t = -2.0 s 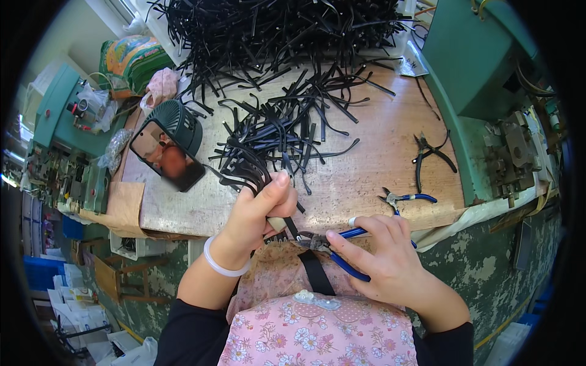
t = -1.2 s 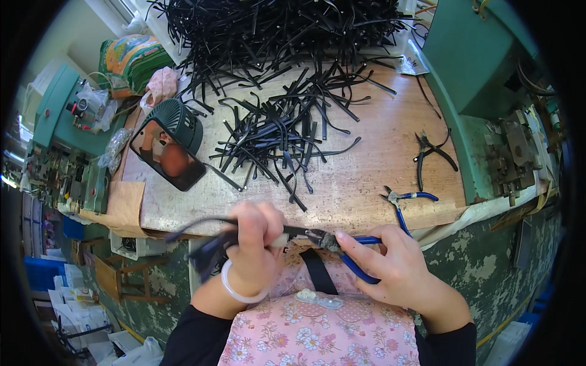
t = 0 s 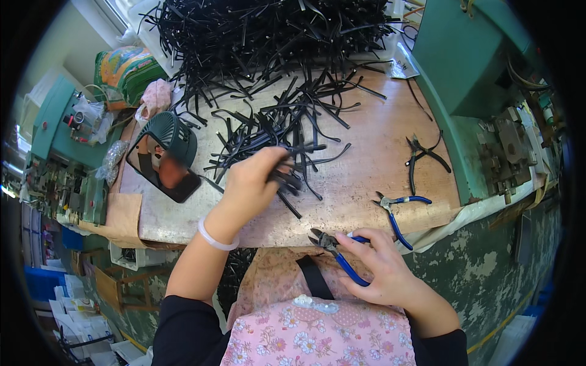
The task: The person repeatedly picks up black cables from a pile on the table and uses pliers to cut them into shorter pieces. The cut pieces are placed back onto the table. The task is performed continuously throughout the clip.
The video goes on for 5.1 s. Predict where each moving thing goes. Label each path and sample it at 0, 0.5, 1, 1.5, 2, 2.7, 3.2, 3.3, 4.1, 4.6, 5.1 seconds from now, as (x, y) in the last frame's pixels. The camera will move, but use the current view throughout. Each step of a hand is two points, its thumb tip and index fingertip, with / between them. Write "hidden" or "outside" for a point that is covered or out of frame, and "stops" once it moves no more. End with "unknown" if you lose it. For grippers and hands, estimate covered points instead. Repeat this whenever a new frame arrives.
blue-handled cutting pliers: (337, 248) (325, 251) (333, 254) (335, 253) (332, 249) (349, 251) (337, 248) (327, 254) (326, 259) (330, 256) (329, 252)
bundle of black plastic strips: (275, 170) (254, 200) (240, 266) (241, 237) (248, 220) (262, 158) (257, 205) (261, 206) (244, 266) (250, 237) (248, 223)
left hand: (285, 168)/(285, 156) (267, 171)/(264, 209) (219, 275)/(252, 264) (232, 213)/(254, 237) (230, 187)/(258, 217) (286, 147)/(289, 144) (278, 185)/(270, 208) (284, 186)/(273, 210) (243, 252)/(262, 253) (259, 210)/(267, 235) (246, 196)/(273, 199)
right hand: (344, 279)/(338, 237) (343, 275)/(323, 242) (348, 283)/(328, 246) (352, 277)/(332, 246) (347, 275)/(331, 241) (353, 282)/(348, 240) (346, 274)/(335, 239) (343, 278)/(326, 246) (340, 286)/(321, 250) (348, 279)/(326, 247) (343, 276)/(328, 242)

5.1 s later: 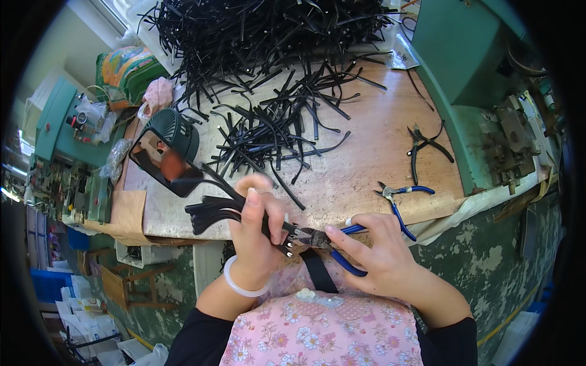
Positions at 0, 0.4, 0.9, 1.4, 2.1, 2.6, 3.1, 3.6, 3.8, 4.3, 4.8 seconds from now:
blue-handled cutting pliers: (330, 242) (337, 246) (343, 243) (333, 244) (332, 248) (337, 248) (338, 244) (373, 228) (337, 236) (331, 243) (335, 247)
bundle of black plastic strips: (245, 213) (285, 147) (244, 150) (256, 191) (233, 253) (232, 224) (291, 162) (276, 154) (264, 181) (267, 192) (234, 252)
left hand: (244, 186)/(271, 188) (283, 142)/(297, 128) (266, 137)/(263, 120) (278, 175)/(272, 206) (230, 239)/(256, 247) (235, 194)/(254, 226) (294, 162)/(304, 145) (299, 137)/(301, 144) (269, 158)/(275, 191) (272, 169)/(278, 204) (229, 255)/(261, 241)
right hand: (345, 267)/(327, 232) (347, 271)/(335, 235) (350, 272)/(341, 230) (346, 268)/(330, 234) (349, 273)/(327, 238) (349, 280)/(334, 237) (347, 270)/(337, 232) (354, 273)/(367, 202) (348, 267)/(336, 223) (351, 268)/(330, 235) (352, 276)/(331, 238)

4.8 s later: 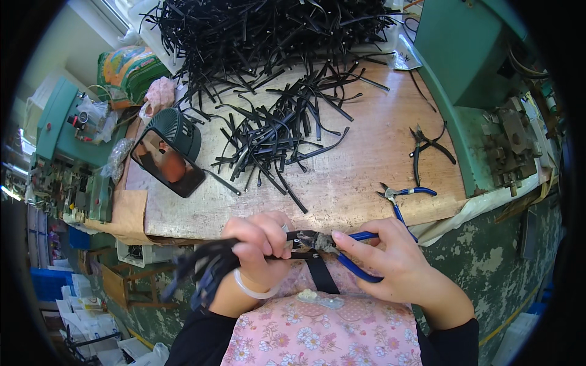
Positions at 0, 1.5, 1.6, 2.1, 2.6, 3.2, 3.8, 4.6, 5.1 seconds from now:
blue-handled cutting pliers: (337, 247) (344, 244) (347, 243) (338, 244) (332, 253) (332, 253) (335, 247) (348, 240) (326, 253)
bundle of black plastic strips: (236, 253) (304, 133) (271, 153) (261, 193) (242, 205) (231, 232) (284, 209) (273, 197) (259, 202)
left hand: (231, 256)/(263, 242) (319, 135)/(318, 128) (292, 141)/(296, 137) (279, 177)/(274, 201) (255, 193)/(260, 218) (238, 216)/(254, 234) (277, 214)/(297, 194) (295, 182)/(298, 185) (269, 190)/(268, 217)
right hand: (354, 276)/(333, 238) (351, 278)/(344, 232) (354, 276)/(347, 231) (350, 273)/(337, 234) (348, 275)/(327, 245) (350, 286)/(331, 244) (347, 277)/(336, 237) (353, 272)/(350, 225) (345, 274)/(322, 243)

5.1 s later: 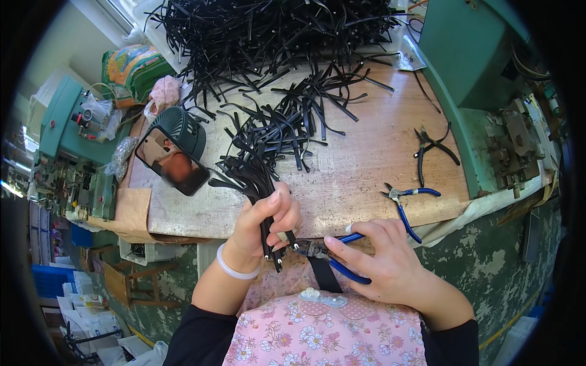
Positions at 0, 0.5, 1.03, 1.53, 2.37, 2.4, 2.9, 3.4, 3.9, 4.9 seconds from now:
blue-handled cutting pliers: (330, 253) (335, 260) (362, 258) (330, 255) (341, 250) (340, 250) (345, 243) (335, 255) stops
bundle of black plastic strips: (264, 201) (248, 277) (246, 222) (278, 175) (257, 208) (260, 206) (264, 197) (263, 205) (251, 280) (264, 193)
left hand: (274, 189)/(273, 216) (254, 290)/(267, 269) (247, 205)/(271, 210) (277, 180)/(286, 166) (273, 196)/(259, 183) (275, 197)/(265, 182) (281, 186)/(280, 204) (275, 202)/(272, 218) (268, 276)/(269, 267) (256, 197)/(271, 179)
right hand: (349, 275)/(326, 242) (351, 291)/(331, 248) (356, 287)/(355, 235) (345, 281)/(331, 243) (350, 281)/(341, 239) (350, 281)/(340, 239) (353, 273)/(346, 231) (354, 276)/(333, 245) (352, 289)/(332, 248) (348, 283)/(332, 245)

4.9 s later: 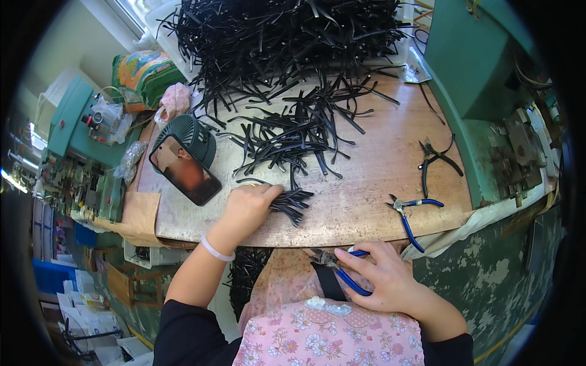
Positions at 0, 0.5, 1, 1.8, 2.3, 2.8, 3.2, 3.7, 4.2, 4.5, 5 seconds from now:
blue-handled cutting pliers: (337, 264) (353, 246) (371, 242) (338, 262) (345, 263) (356, 265) (349, 252) (343, 259) (346, 258) (350, 255) (342, 264)
bundle of black plastic strips: (273, 200) (274, 201) (310, 198) (277, 218) (259, 268) (256, 232) (249, 205) (297, 135) (263, 153) (279, 212) (281, 218)
left hand: (265, 205)/(280, 187) (297, 191)/(294, 186) (316, 206)/(319, 191) (283, 197)/(287, 226) (253, 278)/(274, 267) (244, 211)/(270, 233) (239, 180)/(252, 191) (297, 136)/(296, 124) (276, 158)/(269, 136) (286, 194)/(295, 191) (281, 203)/(294, 216)
right hand: (352, 290)/(338, 253) (354, 280)/(353, 234) (368, 280)/(373, 226) (357, 283)/(337, 254) (361, 289)/(342, 253) (360, 298)/(353, 250) (356, 280)/(349, 239) (354, 287)/(346, 248) (354, 285)/(347, 246) (357, 283)/(352, 244) (359, 282)/(340, 253)

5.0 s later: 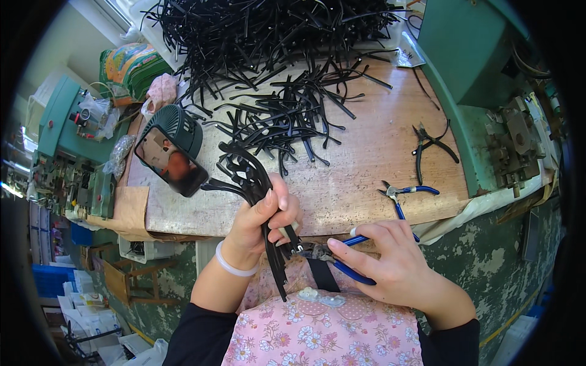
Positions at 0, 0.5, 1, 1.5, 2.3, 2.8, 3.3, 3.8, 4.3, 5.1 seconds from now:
blue-handled cutting pliers: (333, 255) (337, 257) (338, 258) (334, 263) (340, 280) (351, 248) (346, 250) (342, 251) (334, 251) (373, 211)
bundle of black plastic strips: (265, 209) (247, 269) (247, 229) (249, 216) (246, 217) (189, 212) (277, 195) (256, 192) hidden hidden
left hand: (264, 193)/(279, 206) (244, 281)/(259, 260) (231, 216)/(255, 221) (237, 208)/(262, 221) (232, 209)/(257, 224) (195, 195)/(202, 185) (271, 196)/(267, 183) (269, 197)/(267, 196) (216, 299)/(213, 270) (280, 140)/(277, 132)
right hand: (352, 274)/(330, 245) (352, 284)/(335, 244) (353, 290)/(334, 247) (356, 285)/(332, 258) (345, 302)/(330, 265) (356, 273)/(349, 236) (351, 279)/(344, 240) (350, 282)/(341, 241) (345, 278)/(334, 239) (364, 250)/(362, 204)

